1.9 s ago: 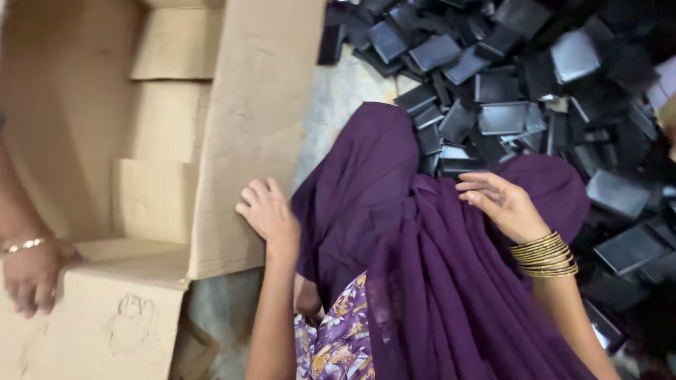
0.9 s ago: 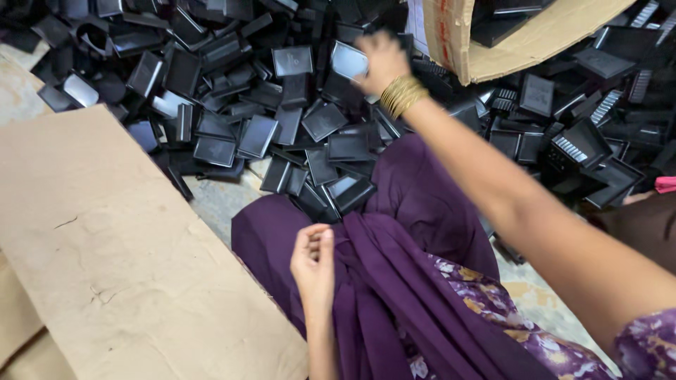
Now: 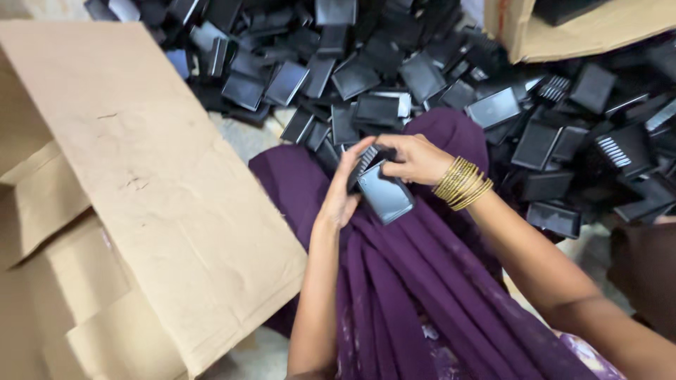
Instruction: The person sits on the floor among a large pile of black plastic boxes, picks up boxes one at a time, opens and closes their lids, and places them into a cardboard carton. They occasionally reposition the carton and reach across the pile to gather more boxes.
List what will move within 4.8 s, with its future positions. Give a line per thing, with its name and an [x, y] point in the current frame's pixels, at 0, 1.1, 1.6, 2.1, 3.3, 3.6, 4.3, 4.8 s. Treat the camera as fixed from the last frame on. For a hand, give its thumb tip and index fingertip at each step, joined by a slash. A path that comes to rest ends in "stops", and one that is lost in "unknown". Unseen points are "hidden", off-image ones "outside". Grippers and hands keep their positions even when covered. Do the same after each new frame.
black plastic box half: [382, 190] [357, 149] [358, 148] [358, 171] [409, 158] [408, 157] hidden hidden
black plastic box lid: hidden [412, 130] [370, 145] [362, 167] [410, 153] [408, 153] hidden hidden
left hand: [345, 153]/[366, 139] [330, 134]/[351, 117] [341, 132]/[360, 115] [306, 146]/[341, 163] [391, 150]/[390, 146] [365, 142]/[368, 146] [326, 143]/[317, 141] [334, 134]/[357, 116]
right hand: [385, 166]/[377, 144] [407, 155]/[421, 118] [369, 170]/[376, 123] [372, 189]/[369, 163] [418, 171]/[421, 153] [422, 170]/[423, 154] [526, 62]/[511, 32] [386, 143]/[388, 116]

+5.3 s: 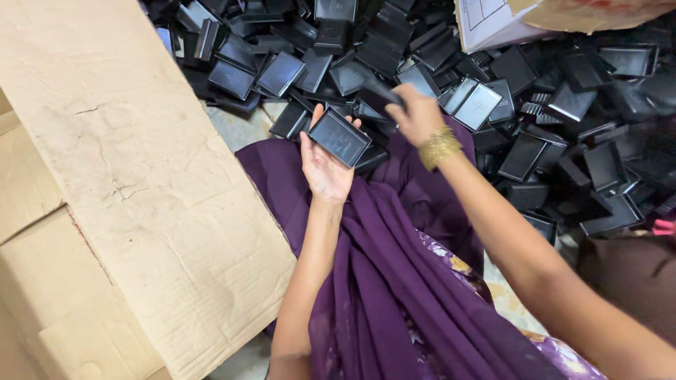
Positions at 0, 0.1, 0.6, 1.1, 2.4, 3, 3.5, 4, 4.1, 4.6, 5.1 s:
black plastic box half: [339, 137] [340, 139] [351, 145] [354, 146] outside [380, 166] [375, 167] [432, 142] [506, 122] hidden hidden
black plastic box lid: [380, 97] [402, 116] [407, 130] [364, 145] outside [380, 165] [375, 165] [432, 141] [507, 120] hidden hidden
left hand: [299, 132]/[321, 104] [300, 131]/[320, 103] [321, 132]/[338, 110] [335, 133]/[350, 111] [304, 137]/[317, 129] unknown
right hand: [391, 112]/[396, 94] [417, 123]/[423, 101] [406, 158]/[423, 122] [359, 174]/[368, 128] outside [399, 167]/[405, 166] [395, 168]/[396, 167] [453, 152]/[456, 149] [539, 131]/[542, 138] [457, 133]/[452, 118] [416, 35]/[468, 15]

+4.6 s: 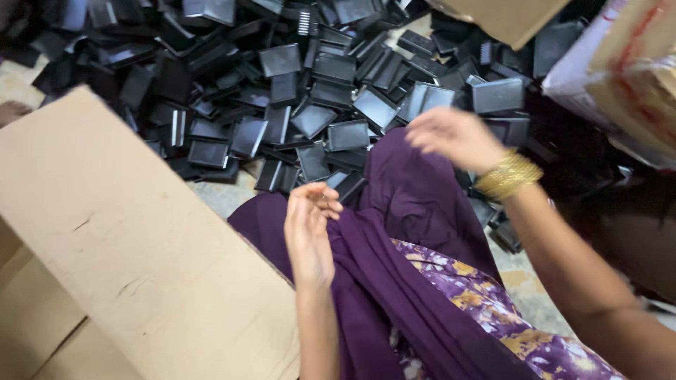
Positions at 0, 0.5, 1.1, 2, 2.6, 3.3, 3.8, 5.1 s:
black plastic box: hidden hidden [370, 84] [351, 191] [333, 174] [333, 173] [347, 179] hidden
left hand: [302, 202]/[319, 190] [301, 199]/[310, 192] [303, 183]/[308, 171] [300, 171]/[312, 154] [303, 168]/[313, 151] [308, 168]/[318, 147] [332, 162]/[327, 180] [305, 181]/[314, 164]
right hand: [424, 141]/[415, 128] [363, 59]/[405, 26] [366, 85]/[374, 69] [357, 169]/[340, 166] [343, 206]/[346, 170] [342, 201]/[332, 152] [358, 196]/[351, 157] [465, 96]/[464, 59]

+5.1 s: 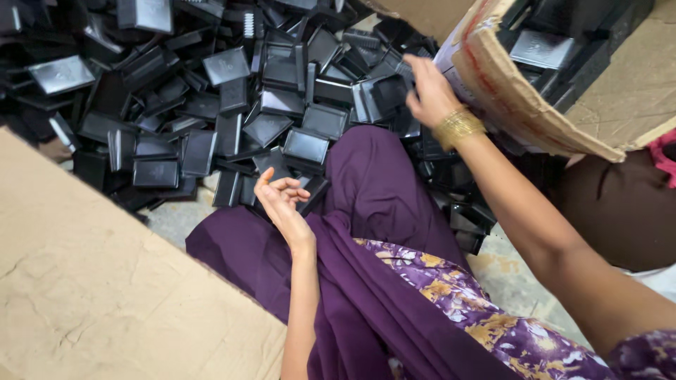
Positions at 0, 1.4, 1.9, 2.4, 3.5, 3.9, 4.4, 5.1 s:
black plastic box half: hidden [289, 182] [295, 183] [301, 182] [457, 111] hidden hidden hidden
black plastic box lid: hidden [363, 154] [351, 148] [308, 178] [457, 108] hidden hidden hidden
black plastic box half: hidden hidden hidden hidden hidden hidden [286, 166] [268, 193]
left hand: [264, 188]/[272, 170] [253, 181]/[265, 151] [265, 177]/[276, 153] [280, 176]/[287, 152] [244, 204]/[268, 177] [244, 199]/[262, 183] [280, 171]/[259, 161] [234, 197]/[246, 168]
right hand: [412, 90]/[406, 54] [380, 142]/[377, 143] [352, 175]/[355, 144] [315, 204]/[306, 158] [464, 123]/[438, 99] [336, 97]/[334, 82] [302, 156]/[299, 152] [362, 144]/[359, 130]

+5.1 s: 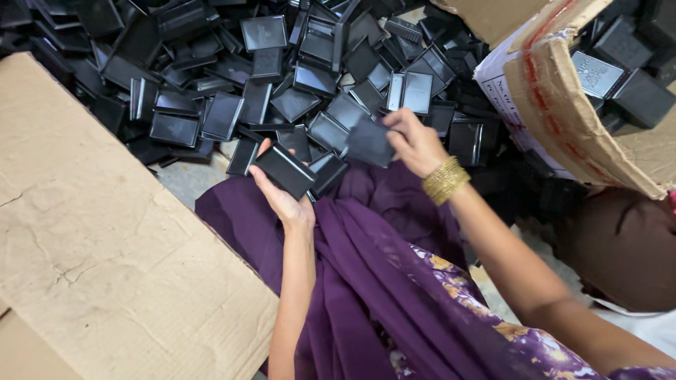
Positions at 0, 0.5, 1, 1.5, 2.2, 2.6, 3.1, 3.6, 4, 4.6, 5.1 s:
black plastic box half: [285, 170] [310, 166] [313, 163] [319, 194] hidden hidden hidden hidden hidden hidden hidden
black plastic box lid: [371, 141] [364, 134] [322, 160] [320, 190] hidden hidden hidden hidden hidden hidden hidden
black plastic box half: hidden hidden hidden hidden hidden [347, 136] [300, 156] [311, 156] [303, 164] [308, 159] [306, 198]
black plastic box lid: hidden hidden hidden hidden [415, 92] [415, 92] [417, 88] [335, 131] [316, 153] [312, 156] [307, 195]
left hand: [251, 167]/[267, 140] [278, 158]/[293, 132] [288, 159]/[299, 133] [265, 168]/[300, 182] [264, 167]/[285, 153] [297, 156]/[294, 148] [262, 160]/[290, 133] [275, 158]/[279, 125] [280, 156]/[285, 127] [280, 158]/[285, 129] [252, 175]/[290, 192]
right hand: [389, 138]/[388, 123] [367, 162]/[376, 129] [329, 195]/[324, 153] [330, 208]/[325, 185] [393, 155]/[394, 124] [346, 143]/[351, 135] [395, 106]/[424, 80] [347, 162]/[348, 118] [324, 183]/[325, 135] [318, 187]/[320, 136] [323, 212]/[321, 191]

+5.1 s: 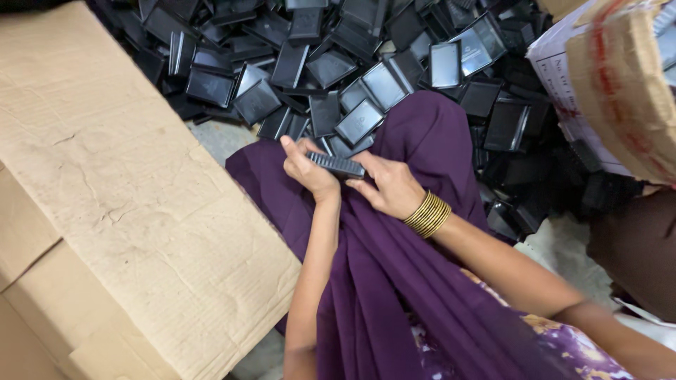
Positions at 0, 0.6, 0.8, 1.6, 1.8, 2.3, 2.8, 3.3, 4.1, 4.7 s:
black plastic box half: hidden hidden hidden [325, 109] [338, 112] [312, 139] [321, 133] [325, 133] [335, 135] [342, 131]
black plastic box lid: hidden hidden hidden hidden hidden hidden [399, 82] [400, 128] [345, 131] [345, 128]
left hand: [284, 139]/[319, 160] [301, 132]/[327, 124] [304, 129]/[323, 127] [295, 118]/[329, 104] [307, 114]/[335, 101] [281, 128]/[296, 112] [285, 124]/[308, 98] [292, 120]/[313, 96] [312, 121]/[323, 96] [305, 125]/[323, 103]
right hand: [351, 182]/[351, 161] [448, 102]/[439, 76] [418, 11]/outside [378, 133]/[351, 117] [363, 137]/[356, 116] [380, 95]/[387, 72] [403, 95]/[412, 81] [421, 132]/[407, 118] [347, 155]/[348, 107] [353, 154]/[362, 110]

